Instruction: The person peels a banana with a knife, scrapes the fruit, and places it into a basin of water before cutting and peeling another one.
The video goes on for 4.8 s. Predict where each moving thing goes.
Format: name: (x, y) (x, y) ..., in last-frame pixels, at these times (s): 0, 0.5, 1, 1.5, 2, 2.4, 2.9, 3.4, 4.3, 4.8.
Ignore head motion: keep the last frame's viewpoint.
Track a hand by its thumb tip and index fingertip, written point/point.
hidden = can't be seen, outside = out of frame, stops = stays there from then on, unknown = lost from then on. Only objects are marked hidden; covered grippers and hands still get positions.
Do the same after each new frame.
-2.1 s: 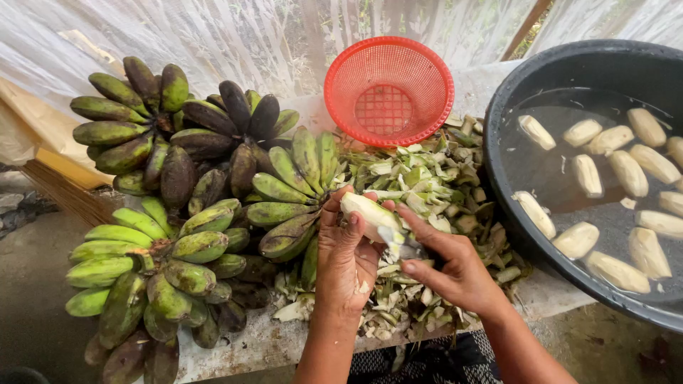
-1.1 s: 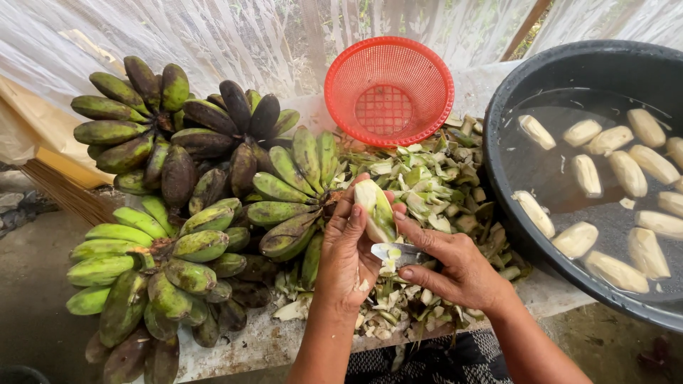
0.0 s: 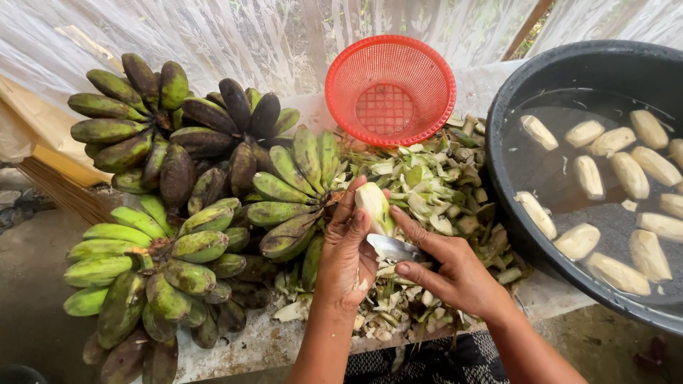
peeled banana: (375, 210) (382, 213) (372, 206) (384, 214) (384, 218) (398, 229) (389, 223) (388, 225) (382, 214) (389, 225)
steel knife: (397, 250) (420, 260) (421, 215) (405, 249) (423, 219) (419, 217) (426, 236) (466, 234) (407, 255) (412, 236)
left hand: (360, 214)/(360, 181) (370, 223)/(361, 187) (351, 203)/(359, 173) (367, 212)/(375, 183) (369, 213)/(377, 189) (386, 229)/(397, 202) (396, 237)/(398, 203) (398, 241)/(394, 205) (366, 201)/(378, 175) (375, 213)/(388, 186)
right hand: (396, 270)/(393, 208) (413, 242)/(398, 210) (424, 236)/(442, 177) (407, 269)/(402, 208) (426, 241)/(428, 188) (425, 235)/(415, 198) (422, 252)/(412, 204) (471, 193)/(429, 184) (406, 276)/(406, 219) (413, 251)/(401, 219)

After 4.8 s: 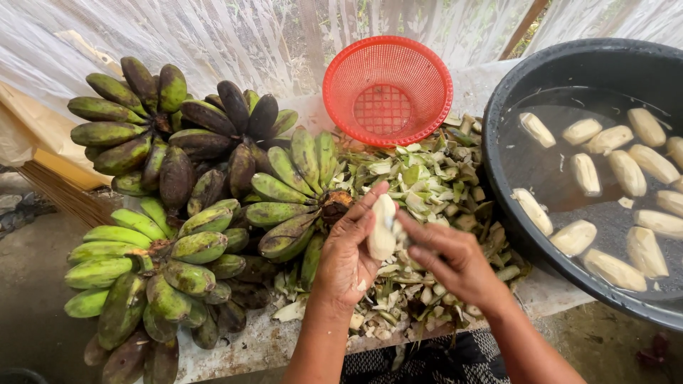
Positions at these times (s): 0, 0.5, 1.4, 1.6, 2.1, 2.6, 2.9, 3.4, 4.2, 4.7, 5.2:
peeled banana: (381, 226) (378, 219) (367, 223) (371, 221) (374, 227) (380, 226) (378, 236) (384, 238) (364, 228) (372, 236) (370, 227)
steel knife: (406, 237) (394, 263) (420, 213) (395, 257) (397, 244) (402, 249) (419, 207) (419, 207) (402, 252) (408, 222) (386, 271)
left hand: (367, 215)/(379, 188) (363, 207)/(377, 182) (357, 207)/(370, 182) (357, 208)/(369, 182) (366, 213)/(374, 188) (371, 219)/(382, 188) (365, 222)/(385, 198) (370, 230)/(387, 199) (348, 207)/(372, 187) (355, 212)/(376, 194) (356, 210)/(370, 189)
right hand: (407, 251)/(394, 220) (397, 284)/(385, 232) (424, 234)/(422, 197) (396, 278)/(390, 221) (402, 262)/(389, 226) (409, 268)/(402, 215) (425, 222)/(417, 188) (423, 225)/(419, 189) (405, 269)/(395, 223) (403, 238)/(397, 205) (391, 288)/(376, 238)

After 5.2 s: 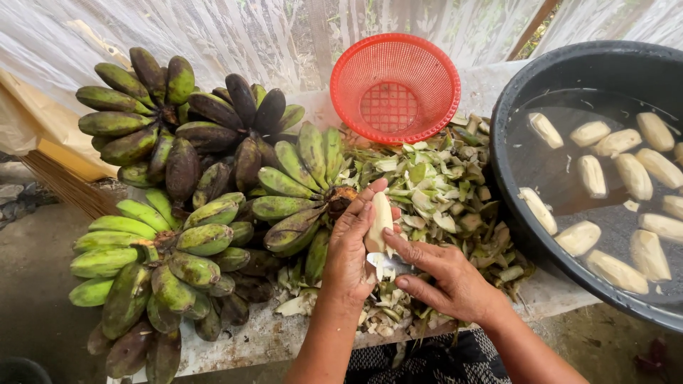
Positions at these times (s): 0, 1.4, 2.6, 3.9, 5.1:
peeled banana: (379, 222) (381, 208) (385, 216) (389, 218) (386, 213)
steel knife: (395, 266) (385, 237) (414, 211) (412, 213) (409, 225)
left hand: (366, 204)/(380, 184) (373, 189)/(386, 176) (382, 199)/(388, 178) (378, 200)/(387, 181) (373, 198)/(387, 180)
right hand: (399, 283)/(386, 233) (391, 249)/(404, 251) (421, 218)/(429, 228) (420, 222)/(430, 234) (419, 235)/(428, 246)

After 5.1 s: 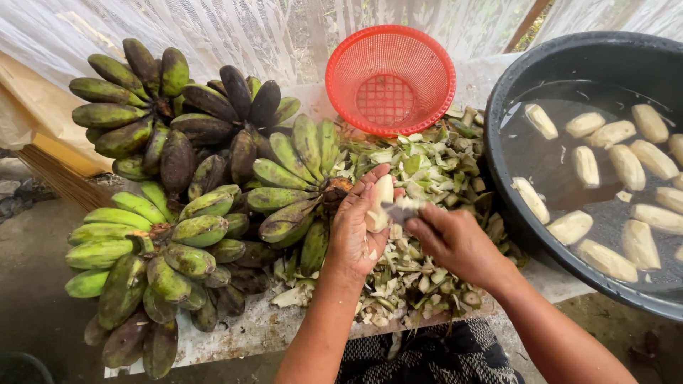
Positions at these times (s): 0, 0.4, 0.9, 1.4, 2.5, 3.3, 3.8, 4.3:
peeled banana: (380, 203) (378, 203) (385, 207) (383, 214) (381, 193) (383, 187) stops
steel knife: (402, 213) (407, 216) (414, 191) (411, 197) (384, 209) (400, 192) (403, 201) (404, 203)
left hand: (367, 187)/(381, 170) (361, 184)/(384, 173) (372, 187)/(393, 172) (377, 190)/(396, 181) (370, 176)/(387, 163) (366, 166)/(386, 153) (376, 168)/(389, 157) (368, 166)/(390, 157)
right hand: (412, 224)/(421, 235) (416, 226)/(419, 232) (418, 198)/(418, 213) (416, 206)/(410, 210) (385, 217)/(394, 222) (400, 199)/(402, 207) (407, 208)/(397, 207) (405, 209)/(404, 215)

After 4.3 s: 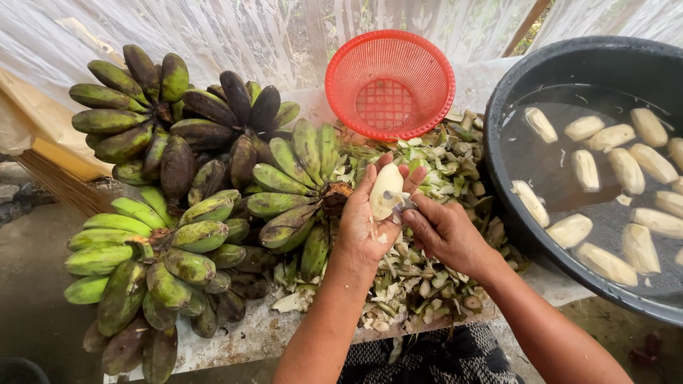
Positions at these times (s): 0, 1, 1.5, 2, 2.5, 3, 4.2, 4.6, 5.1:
peeled banana: (385, 191) (389, 188) (381, 188) (386, 174) (382, 192) (382, 192) (378, 197) stops
steel knife: (403, 206) (401, 213) (400, 209) (450, 208) (404, 189) (410, 179) (403, 194) (405, 191) (417, 176)
left hand: (367, 168)/(389, 159) (377, 168)/(386, 155) (371, 167)/(379, 154) (364, 164)/(380, 142) (368, 169)/(388, 154) (374, 179)/(389, 156) (374, 184)/(379, 157) (372, 184)/(375, 157) (355, 181)/(375, 158)
right hand: (404, 212)/(403, 217) (408, 219)/(407, 233) (404, 223)/(421, 221) (443, 175)/(436, 197) (403, 200)/(411, 220) (413, 185)/(422, 204) (402, 208)/(414, 218) (407, 204)/(422, 215) (424, 185)/(435, 203)

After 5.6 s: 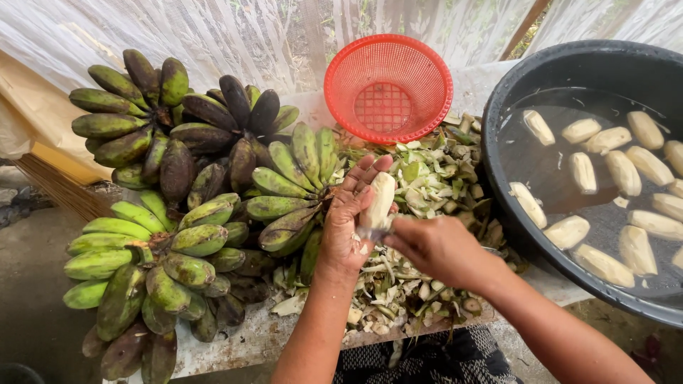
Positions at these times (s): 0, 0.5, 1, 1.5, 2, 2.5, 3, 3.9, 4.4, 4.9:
peeled banana: (377, 202) (377, 211) (380, 214) (379, 212) (538, 165) hidden hidden hidden hidden hidden
steel knife: (379, 231) (410, 219) (414, 219) (437, 227) (524, 228) (395, 156) (322, 140) (324, 137) (364, 166) (327, 112)
left hand: (370, 191)/(371, 157) (370, 209)/(375, 188) (385, 225)/(378, 203) (365, 211)/(374, 196) (377, 217)/(385, 218) (299, 189)/(294, 149) (293, 193)/(281, 152) (334, 216)/(308, 177) (315, 217)/(295, 204) (353, 229)/(342, 215)
right hand: (389, 244)/(407, 246) (408, 237)/(399, 182) (415, 233)/(400, 201) (429, 205)/(422, 175) (562, 185)/(516, 183) (381, 173)/(373, 145) (332, 175)/(328, 150) (320, 173)/(344, 159) (337, 186)/(349, 175) (310, 140)/(323, 108)

